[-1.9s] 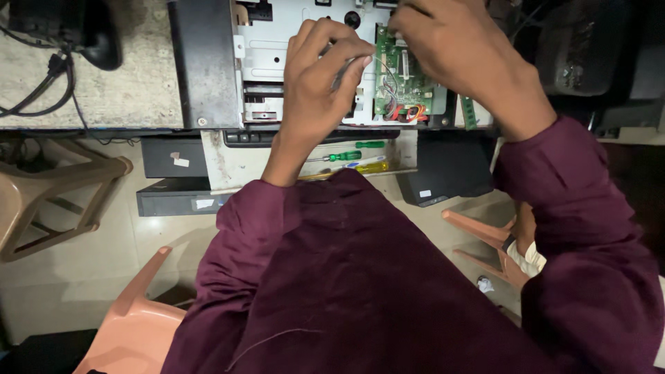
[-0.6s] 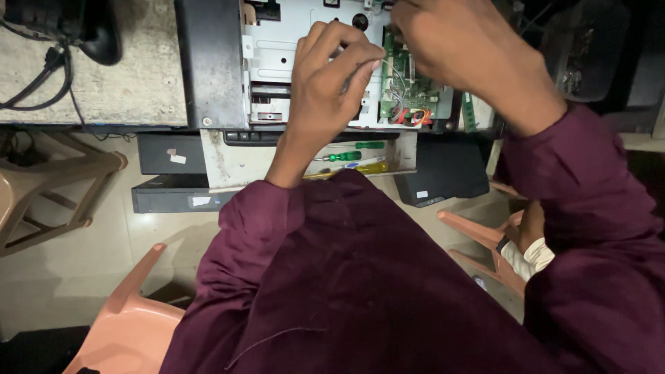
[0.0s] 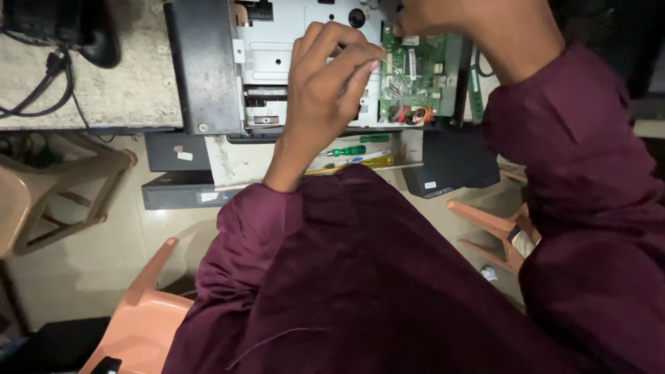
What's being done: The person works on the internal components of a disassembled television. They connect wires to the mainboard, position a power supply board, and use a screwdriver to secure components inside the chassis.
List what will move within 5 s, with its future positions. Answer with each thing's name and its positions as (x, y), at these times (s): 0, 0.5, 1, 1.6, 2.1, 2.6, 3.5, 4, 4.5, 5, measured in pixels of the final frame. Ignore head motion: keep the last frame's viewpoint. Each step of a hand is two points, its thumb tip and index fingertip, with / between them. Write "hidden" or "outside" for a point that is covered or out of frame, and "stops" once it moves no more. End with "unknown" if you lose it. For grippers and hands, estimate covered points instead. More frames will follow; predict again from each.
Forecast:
grey wire bundle with white connector: (394, 87) (401, 95) (427, 97) hidden hidden hidden hidden hidden (388, 92) (388, 92)
left hand: (374, 64)/(379, 55) (399, 76)/(416, 72) (435, 87)/(446, 78) (438, 92)/(438, 83) (423, 93)/(423, 84) (418, 93)/(424, 85) (421, 108)/(414, 100) (422, 105)/(421, 93) (352, 198)/(364, 184) (309, 199)/(316, 189)

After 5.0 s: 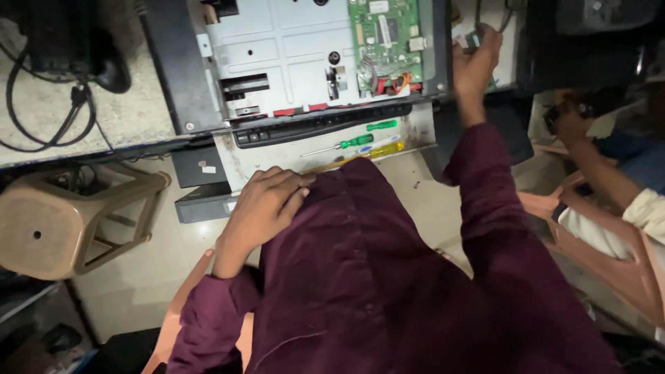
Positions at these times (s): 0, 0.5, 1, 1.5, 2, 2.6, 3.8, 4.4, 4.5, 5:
orange-brown power supply board: (456, 18) (456, 18) (455, 36) (483, 2) (561, 10) (283, 125) (292, 125) (303, 175) (306, 185) (285, 104)
left hand: (303, 193)/(310, 182) (306, 204)/(311, 192) (306, 201)/(312, 190) (312, 202)/(318, 191) (322, 192)/(331, 177) (331, 199)/(319, 154) (310, 164)/(311, 130) (295, 184)/(310, 149) (291, 191)/(307, 159) (226, 141)/(236, 128)
right hand: (459, 47)/(473, 31) (457, 36)/(467, 26) (449, 33)/(467, 33) (515, 4)/outside (606, 19)/(628, 1) (413, 135)/(442, 91) (394, 120)/(425, 72) (396, 222)/(387, 184) (395, 238)/(384, 202) (389, 162)/(383, 137)

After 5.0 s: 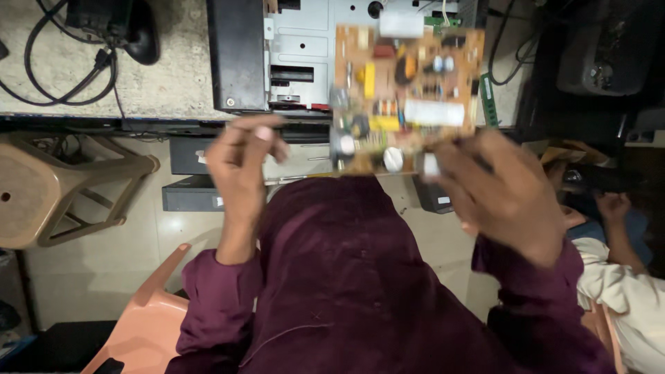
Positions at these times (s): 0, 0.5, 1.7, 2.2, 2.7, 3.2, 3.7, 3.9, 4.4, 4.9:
orange-brown power supply board: (406, 96) (338, 27) (331, 30) (334, 32) (331, 34) (332, 37) (337, 43) (344, 35) (346, 43) (342, 49)
left hand: (271, 131)/(282, 120) (265, 94)/(252, 62) (270, 93)/(264, 66) (269, 89)/(263, 61) (269, 88)/(266, 63) (271, 90)/(266, 66) (301, 98)/(290, 69) (378, 106)/(374, 72) (353, 107)/(370, 92) (259, 68)/(254, 47)
right hand: (430, 174)/(433, 148) (376, 94)/(376, 64) (356, 93)/(358, 67) (359, 96)/(356, 69) (358, 100)/(357, 73) (357, 101)/(353, 72) (431, 56)/(443, 31) (418, 85)/(429, 69) (419, 85)/(431, 80) (400, 59)/(413, 28)

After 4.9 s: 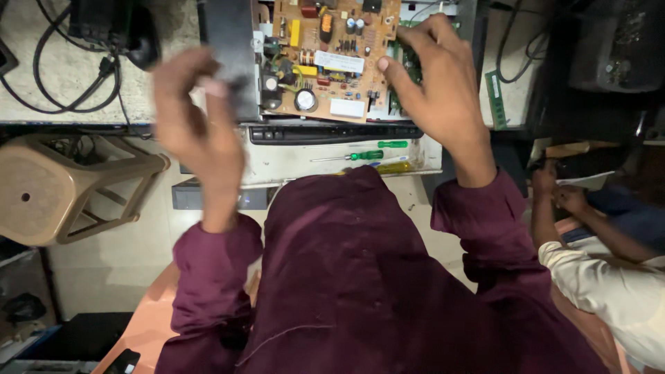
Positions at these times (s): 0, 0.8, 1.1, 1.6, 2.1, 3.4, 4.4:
left hand: (240, 78)/(235, 56) (251, 68)/(251, 41) (257, 70)/(252, 38) (257, 69)/(254, 35) (275, 101)/(260, 39) (270, 102)/(255, 39) (270, 107)/(258, 42)
right hand: (387, 63)/(400, 32) (390, 52)/(392, 21) (375, 53)/(369, 29) (375, 47)/(366, 26) (378, 44)/(367, 21) (382, 50)/(391, 49) (337, 125)/(344, 104)

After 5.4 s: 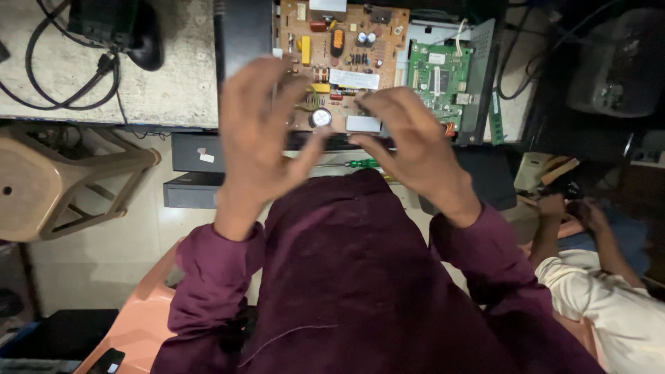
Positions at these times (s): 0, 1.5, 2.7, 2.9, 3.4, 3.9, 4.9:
left hand: (331, 123)/(310, 74) (365, 126)/(368, 109) (366, 123)/(370, 110) (362, 120)/(366, 107) (367, 124)/(370, 109) (359, 125)/(369, 112) (358, 128)/(368, 110)
right hand: (355, 143)/(367, 105) (406, 129)/(418, 112) (387, 139)/(384, 117) (379, 138)/(387, 112) (369, 143)/(378, 123) (372, 147)/(377, 124) (413, 108)/(417, 82)

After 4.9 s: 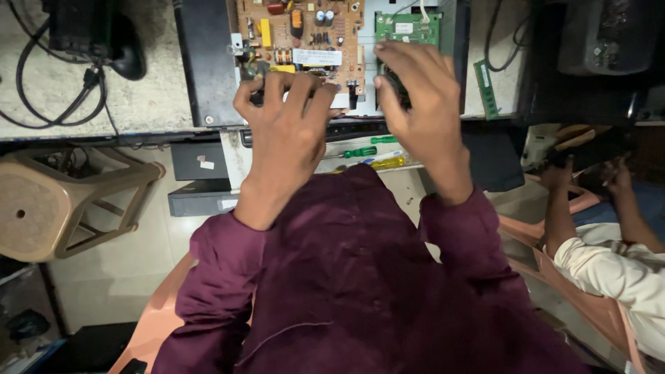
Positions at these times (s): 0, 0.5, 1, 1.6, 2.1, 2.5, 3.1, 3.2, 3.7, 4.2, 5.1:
orange-brown power supply board: (301, 47) (300, 46) (303, 51) (312, 54) (312, 47) (312, 46) (313, 48) (313, 49) (319, 55) (311, 42) (309, 36)
left hand: (328, 108)/(334, 88) (331, 106)/(332, 83) (341, 122)/(327, 85) (318, 108)/(223, 13) (326, 106)/(198, 4) (298, 104)/(185, 2) (264, 90)/(202, 7) (263, 92)/(210, 13) (252, 65)/outside (264, 27)/outside (256, 31)/outside
right hand: (383, 82)/(383, 54) (364, 85)/(362, 50) (362, 83)/(367, 52) (381, 100)/(377, 51) (384, 105)/(378, 44) (382, 101)/(376, 46) (382, 109)/(377, 52) (380, 109)/(377, 53) (379, 109)/(377, 57) (380, 95)/(378, 52) (379, 53)/outside

